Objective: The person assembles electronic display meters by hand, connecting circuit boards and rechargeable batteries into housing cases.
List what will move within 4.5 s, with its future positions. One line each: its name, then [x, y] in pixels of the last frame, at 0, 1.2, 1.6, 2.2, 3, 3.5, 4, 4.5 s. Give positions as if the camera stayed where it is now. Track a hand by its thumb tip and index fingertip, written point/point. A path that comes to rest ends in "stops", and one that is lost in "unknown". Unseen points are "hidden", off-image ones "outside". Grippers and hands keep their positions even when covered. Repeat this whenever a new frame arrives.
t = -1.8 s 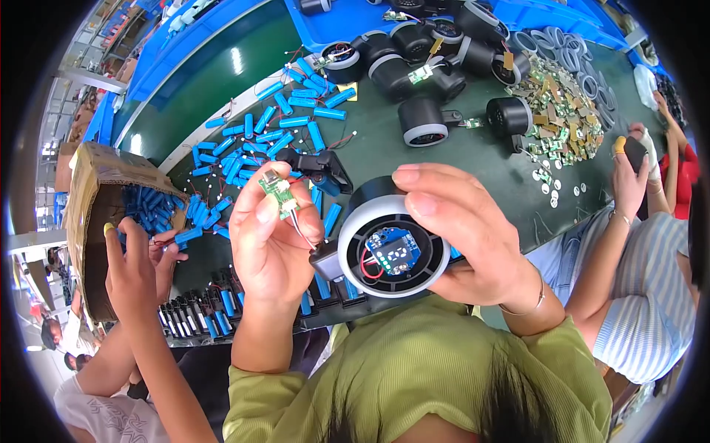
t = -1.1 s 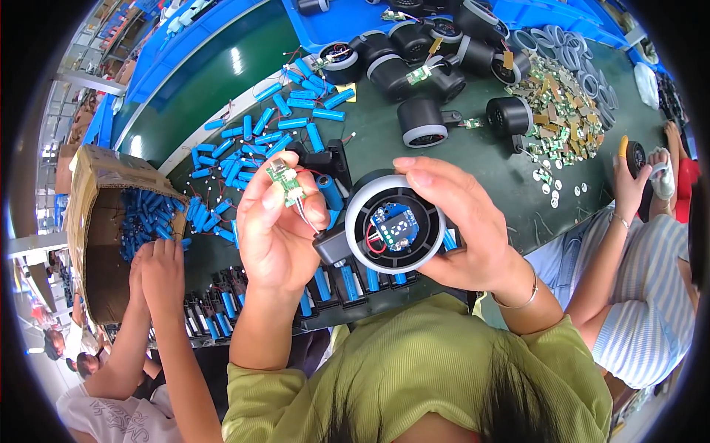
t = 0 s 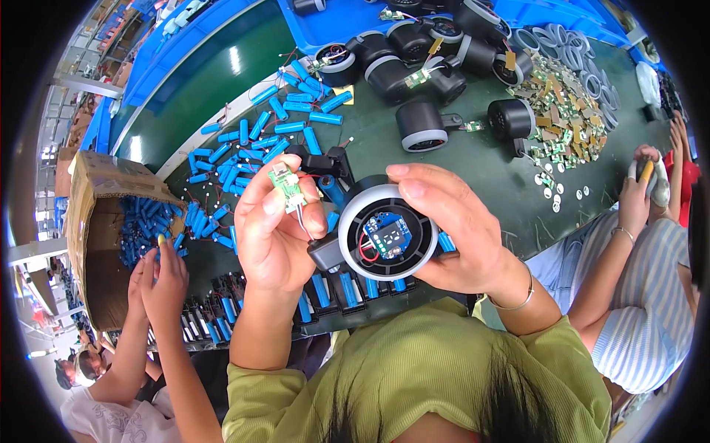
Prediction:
black round display housing with grey rim and wired circuit board: [386, 229] [384, 236] [381, 224] [231, 70] hidden hidden hidden hidden
black round display housing with grey rim and wired circuit board: [445, 82] [445, 82] [445, 82] [445, 82] [445, 82] [445, 82] [445, 82] [400, 105]
black handle case with blue battery: hidden hidden hidden [470, 236] [470, 236] [470, 236] [481, 220] [478, 212]
left hand: [262, 193]/[290, 153] [260, 197]/[287, 156] [263, 188]/[289, 148] [177, 36]/[182, 34] [218, 11]/[211, 11] [414, 209]/[414, 190] [364, 148]/[354, 124] [377, 70]/[377, 61]
right hand: [393, 248]/[399, 186] [392, 253]/[398, 193] [389, 246]/[395, 180] [405, 201]/[416, 143] [451, 156]/[455, 131] [481, 199]/[483, 185] [466, 196]/[467, 187] [468, 186]/[466, 183]

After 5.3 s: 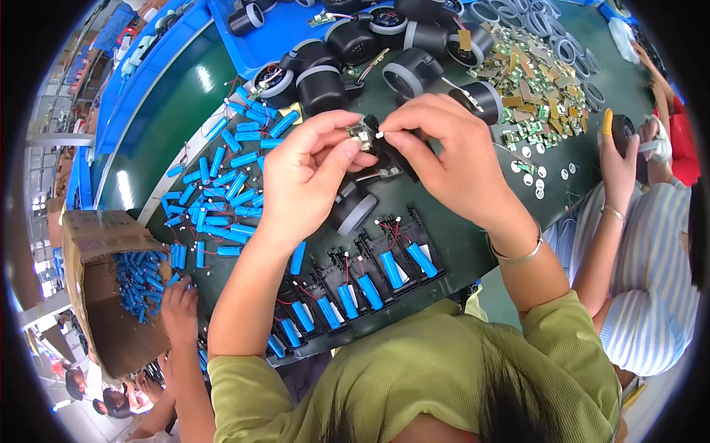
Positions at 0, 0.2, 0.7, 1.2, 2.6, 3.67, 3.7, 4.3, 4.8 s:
black round display housing with grey rim and wired circuit board: [357, 150] [354, 152] [362, 145] [361, 145] [370, 265] [357, 325] [355, 322] [337, 296] [334, 295]
black handle case with blue battery: [413, 158] [411, 152] [415, 163] [413, 164] [266, 212] [264, 276] [263, 275] [253, 248] [253, 247]
left hand: [352, 144]/[357, 119] [355, 153]/[357, 126] [363, 159]/[361, 138] [368, 159]/[369, 135] [250, 271]/[210, 224] [234, 338]/[201, 281] [233, 337]/[202, 280] [228, 319]/[199, 264] [224, 317]/[200, 258]
right hand: [398, 135]/[392, 128] [389, 141]/[387, 137] [392, 155]/[387, 150] [392, 157]/[386, 147] [385, 268]/[385, 171] [363, 321]/[385, 283] [362, 321]/[382, 281] [352, 303]/[356, 250] [352, 301]/[350, 247]

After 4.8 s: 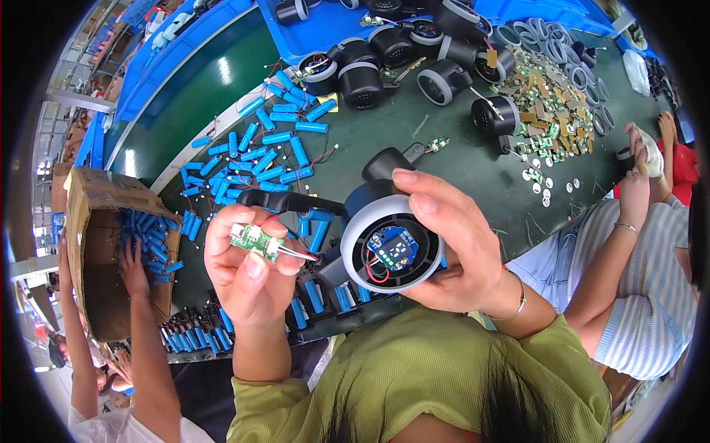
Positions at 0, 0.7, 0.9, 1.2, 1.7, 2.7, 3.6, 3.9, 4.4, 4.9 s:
black round display housing with grey rim and wired circuit board: [388, 237] [368, 197] [360, 193] [358, 190] [203, 81] [211, 111] stops
black round display housing with grey rim and wired circuit board: [387, 167] [387, 167] [387, 167] [387, 167] [387, 167] [370, 188] [357, 202] [385, 198] [388, 203] [400, 193]
black handle case with blue battery: [293, 205] [278, 165] [275, 158] [273, 163] [246, 152] [201, 135] stops
black handle case with blue battery: [434, 248] [434, 248] [434, 248] [434, 248] [434, 248] [434, 248] [452, 207] [440, 192] [438, 196] [442, 188]
left hand: [256, 266]/[242, 203] [234, 216]/[234, 157] [233, 209]/[235, 151] [225, 210]/[229, 149] [170, 59]/[165, 58] [402, 138]/[400, 128] [391, 155]/[398, 147] [405, 165]/[414, 146] [412, 175]/[408, 162] [409, 162]/[407, 155]
right hand: [384, 266]/[406, 196] [365, 230]/[382, 147] [362, 225]/[374, 144] [357, 228]/[370, 143] [429, 174]/[440, 129] [460, 243]/[459, 233] [455, 164]/[455, 161] [428, 168]/[423, 156] [424, 175]/[429, 159] [423, 163]/[424, 159]

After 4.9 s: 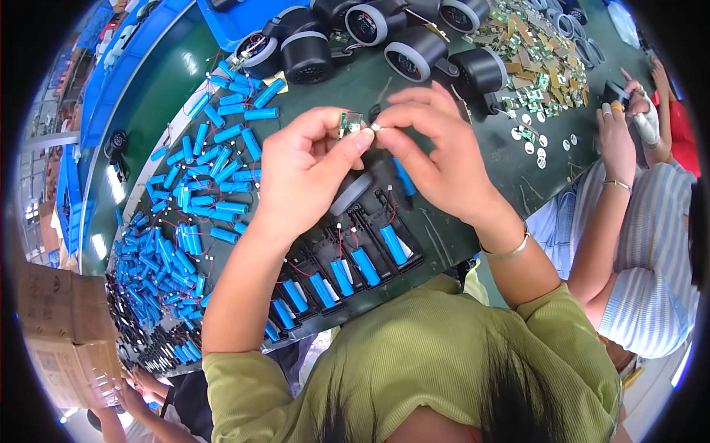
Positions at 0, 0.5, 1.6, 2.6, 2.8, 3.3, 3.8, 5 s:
black round display housing with grey rim and wired circuit board: [348, 188] [355, 181] [358, 179] [379, 251] [392, 313] [165, 438] [122, 437] [255, 187]
black handle case with blue battery: [403, 174] [411, 155] [387, 133] [274, 211] [285, 245] [199, 255] hidden [184, 144]
left hand: [367, 139]/[365, 129] [362, 150]/[371, 125] [362, 155]/[365, 131] [200, 296]/[192, 210] [198, 344]/[176, 254] [215, 349]/[186, 265] [161, 246]/[143, 160] [120, 225]/[119, 157]
right hand: [385, 137]/[385, 132] [389, 136]/[386, 129] [394, 147]/[388, 138] [372, 297]/[408, 214] [357, 330]/[435, 347] [372, 338]/[420, 238] [342, 239]/[357, 87] [289, 238]/[259, 123]

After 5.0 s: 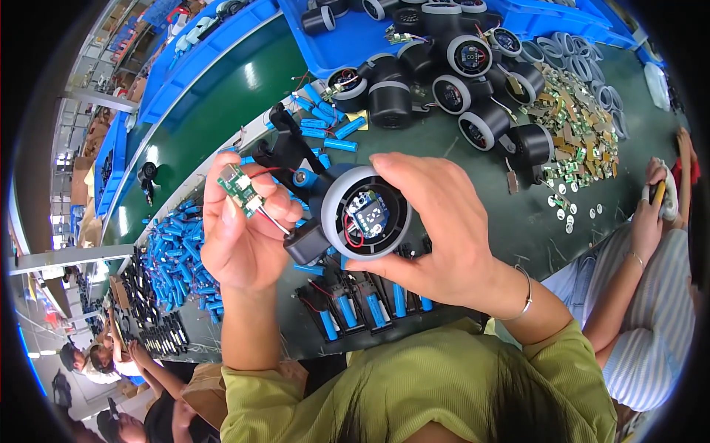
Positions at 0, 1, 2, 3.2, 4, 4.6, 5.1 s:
black round display housing with grey rim and wired circuit board: [364, 213] [213, 103] [187, 147] stops
black round display housing with grey rim and wired circuit board: [385, 70] hidden [386, 71] [435, 222] [426, 229] [440, 253] [474, 280]
black handle case with blue battery: [295, 157] hidden [183, 175] stops
black handle case with blue battery: [425, 299] [425, 299] [453, 258] [456, 238] [453, 229] [431, 193] [384, 222]
left hand: [218, 208]/[227, 146] [165, 93]/[163, 87] [356, 79]/[348, 74] [415, 208]/[426, 185] [423, 218]/[429, 183] [356, 212]/[356, 150] [335, 273]/[327, 199]
right hand: [368, 259]/[381, 165] [460, 208]/[464, 189] [471, 239]/[461, 231] [443, 207]/[445, 204] [450, 205]/[451, 197] [463, 244]/[418, 212] [431, 327]/[509, 230]

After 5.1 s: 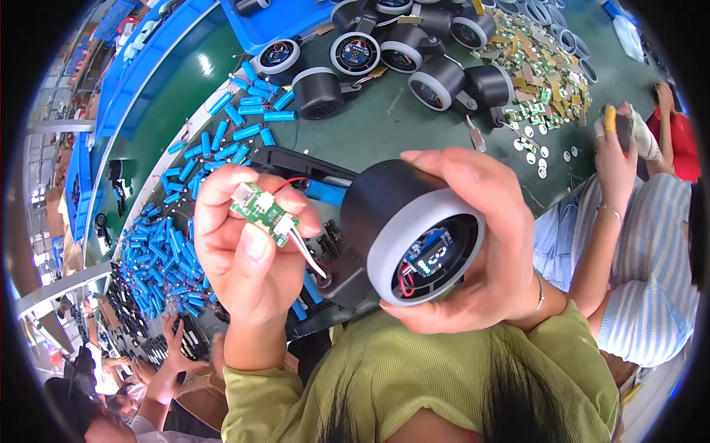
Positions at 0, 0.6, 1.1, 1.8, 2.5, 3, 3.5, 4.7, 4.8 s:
black round display housing with grey rim and wired circuit board: [410, 233] [399, 233] [361, 216] [147, 100] [132, 115] stops
black round display housing with grey rim and wired circuit board: [318, 93] [318, 93] [318, 93] [318, 93] [318, 93] [383, 124] [400, 137] [468, 137] [482, 136]
black handle case with blue battery: [316, 183] [309, 179] [290, 169] [195, 148] [129, 138] stops
black handle case with blue battery: [385, 258] [385, 258] [385, 258] [385, 258] [410, 212] [437, 199] [455, 191] [447, 186] [450, 183]
left hand: [245, 244]/[236, 166] [236, 237]/[237, 162] [213, 228]/[224, 156] [118, 98]/[117, 98] [288, 101]/[285, 88] [341, 145]/[350, 110] [415, 77]/[409, 94] [389, 164]/[395, 152] [392, 168]/[400, 154]
right hand: [385, 295]/[445, 161] [373, 289]/[423, 174] [354, 275]/[381, 148] [403, 222]/[400, 202] [425, 191]/[416, 184] [433, 176]/[425, 166] [442, 165]/[437, 157] [420, 163]/[418, 158] [421, 164]/[418, 159]

